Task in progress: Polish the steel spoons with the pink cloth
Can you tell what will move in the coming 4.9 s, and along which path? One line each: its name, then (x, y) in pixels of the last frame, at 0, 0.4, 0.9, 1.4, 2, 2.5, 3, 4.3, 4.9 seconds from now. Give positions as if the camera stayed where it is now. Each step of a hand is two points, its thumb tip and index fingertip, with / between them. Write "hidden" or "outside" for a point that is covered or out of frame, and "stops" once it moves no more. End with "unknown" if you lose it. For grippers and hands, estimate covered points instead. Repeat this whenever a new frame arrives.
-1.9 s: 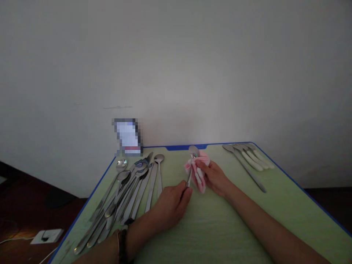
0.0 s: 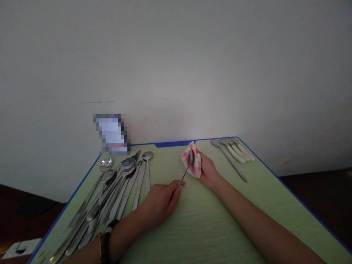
pink and white cloth: (193, 161) (189, 162) (191, 162) (188, 158) (185, 157) (186, 159) (191, 157) (190, 156) (186, 167)
left hand: (180, 188)/(184, 185) (178, 184)/(182, 189) (177, 178)/(175, 196) (177, 177)/(173, 191) (177, 183)/(177, 190) (180, 188)/(180, 192) (179, 189)/(183, 192) (179, 187)/(184, 189) (178, 186)/(181, 186)
right hand: (192, 146)/(191, 146) (188, 152)/(185, 153) (191, 150)/(188, 149) (194, 146)/(186, 147) (188, 152)/(186, 154) (186, 152)/(184, 161) (188, 153)/(186, 156) (191, 150)/(190, 152) (184, 160)/(181, 160)

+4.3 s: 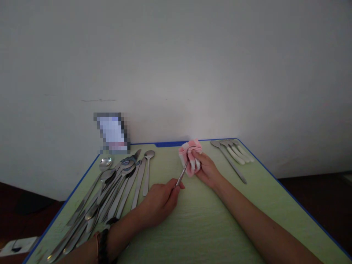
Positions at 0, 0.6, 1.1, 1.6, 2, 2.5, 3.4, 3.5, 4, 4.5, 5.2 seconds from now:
pink and white cloth: (190, 156) (185, 167) (192, 156) (185, 163) (190, 156) (186, 163) (190, 160) (187, 165) (189, 162) (198, 154) (187, 168)
long steel spoon: (180, 177) (178, 176) (182, 179) (180, 178) (182, 181) (180, 178) (183, 180) (182, 180) (183, 178) (187, 175) (186, 168)
left hand: (178, 187)/(184, 189) (177, 186)/(180, 186) (179, 190)/(182, 192) (178, 189)/(181, 190) (181, 192)/(176, 200) (179, 191)/(177, 200) (181, 197)/(181, 201) (181, 195)/(180, 200) (182, 194)/(182, 200) (184, 201)/(192, 197) (182, 182)/(180, 195)
right hand: (191, 151)/(190, 152) (184, 160)/(181, 160) (194, 147)/(190, 150) (183, 157)/(181, 159) (191, 149)/(189, 155) (184, 156)/(181, 158) (192, 151)/(187, 161) (187, 153)/(183, 164) (191, 151)/(187, 160) (199, 146)/(196, 155) (188, 157)/(182, 172)

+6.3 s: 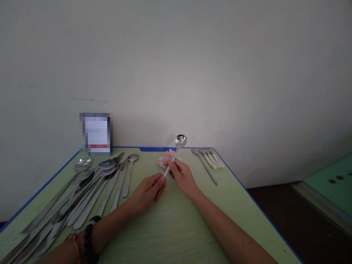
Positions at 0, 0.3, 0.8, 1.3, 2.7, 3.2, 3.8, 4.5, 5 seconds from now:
pink and white cloth: (168, 159) (168, 159) (168, 159) (168, 159) (168, 159) (168, 159) (168, 159) (159, 156) (156, 149)
long steel spoon: (172, 161) (196, 154) (204, 161) (203, 162) (206, 166) stops
left hand: (166, 176)/(163, 189) (169, 175)/(170, 177) (169, 161)/(170, 154) (169, 160)/(170, 156) (168, 160)/(167, 159) (167, 160)/(167, 159) (167, 160)/(166, 160) (142, 144)/(140, 133) (114, 137)/(94, 121)
right hand: (169, 161)/(163, 166) (193, 152)/(190, 155) (207, 161)/(205, 160) (204, 161)/(204, 161) (201, 160)/(199, 159) (200, 159)/(199, 159) (201, 160)/(200, 160) (163, 160)/(166, 156) (161, 155)/(165, 153)

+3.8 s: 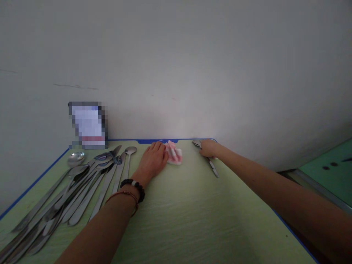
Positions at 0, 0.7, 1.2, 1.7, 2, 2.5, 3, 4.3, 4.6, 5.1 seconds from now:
pink and white cloth: (174, 153) (158, 146) (155, 139) (158, 140) (158, 141) (164, 140) (180, 139) (168, 133) (170, 134) (171, 133)
round-bowled steel spoon: (127, 166) (127, 166) (127, 166) (127, 166) (126, 164) (149, 170) (151, 164) (156, 165) (158, 167) (161, 162)
left hand: (167, 152)/(166, 151) (140, 134)/(136, 123) (109, 128)/(84, 111) (113, 139)/(106, 126) (134, 155)/(126, 157) (157, 176)/(154, 182) (155, 153)/(158, 162) (161, 163)/(162, 170) (161, 165)/(161, 173) (164, 167)/(163, 178)
right hand: (202, 151)/(201, 150) (162, 151)/(166, 147) (161, 147)/(164, 144) (161, 146)/(165, 144) (161, 146)/(165, 143) (165, 148)/(169, 142) (177, 145)/(173, 144) (173, 142)/(166, 143) (168, 150)/(163, 146) (169, 143)/(169, 142)

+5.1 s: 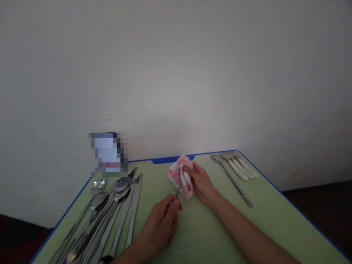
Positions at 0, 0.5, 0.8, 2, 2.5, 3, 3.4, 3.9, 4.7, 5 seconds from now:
pink and white cloth: (181, 175) (187, 169) (183, 165) (188, 167) (189, 163) (191, 161) (187, 168) (189, 165) (187, 160) (189, 163)
round-bowled steel spoon: (175, 198) (174, 191) (175, 190) (180, 195) (175, 192) (180, 195) (182, 197) (181, 198) (173, 190) (176, 192)
left hand: (181, 200)/(181, 213) (177, 196)/(177, 207) (179, 198)/(181, 212) (181, 204)/(185, 218) (179, 198)/(181, 212) (183, 201)/(187, 213) (182, 203)/(187, 209) (181, 203)/(186, 207) (174, 194)/(179, 193) (177, 197)/(182, 197)
right hand: (184, 168)/(184, 165) (196, 159)/(188, 160) (187, 167)/(185, 164) (191, 159)/(182, 165) (206, 155)/(188, 155) (193, 161)/(190, 160) (196, 158)/(182, 165) (194, 159)/(186, 162) (187, 172)/(189, 159) (199, 158)/(191, 156)

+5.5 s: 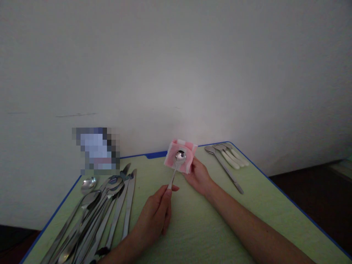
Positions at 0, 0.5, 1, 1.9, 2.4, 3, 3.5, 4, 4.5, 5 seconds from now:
pink and white cloth: (180, 156) (181, 161) (179, 161) (177, 164) stops
round-bowled steel spoon: (171, 183) (174, 187) (175, 190) (176, 194) (175, 193) (176, 196) (177, 197) stops
left hand: (172, 188)/(177, 188) (175, 191)/(180, 195) (177, 195)/(181, 197) (179, 202)/(182, 192) (177, 198)/(175, 180) (179, 202)/(175, 176) (178, 204)/(175, 178) (178, 205)/(178, 182) stops
right hand: (185, 157)/(184, 153) (184, 153)/(180, 157) (176, 165)/(177, 161) (175, 162)/(177, 167) (178, 160)/(180, 165) (177, 168)/(177, 167) (174, 167)/(175, 168) (175, 169)/(176, 169) (174, 168)/(175, 170) (180, 161)/(178, 164)

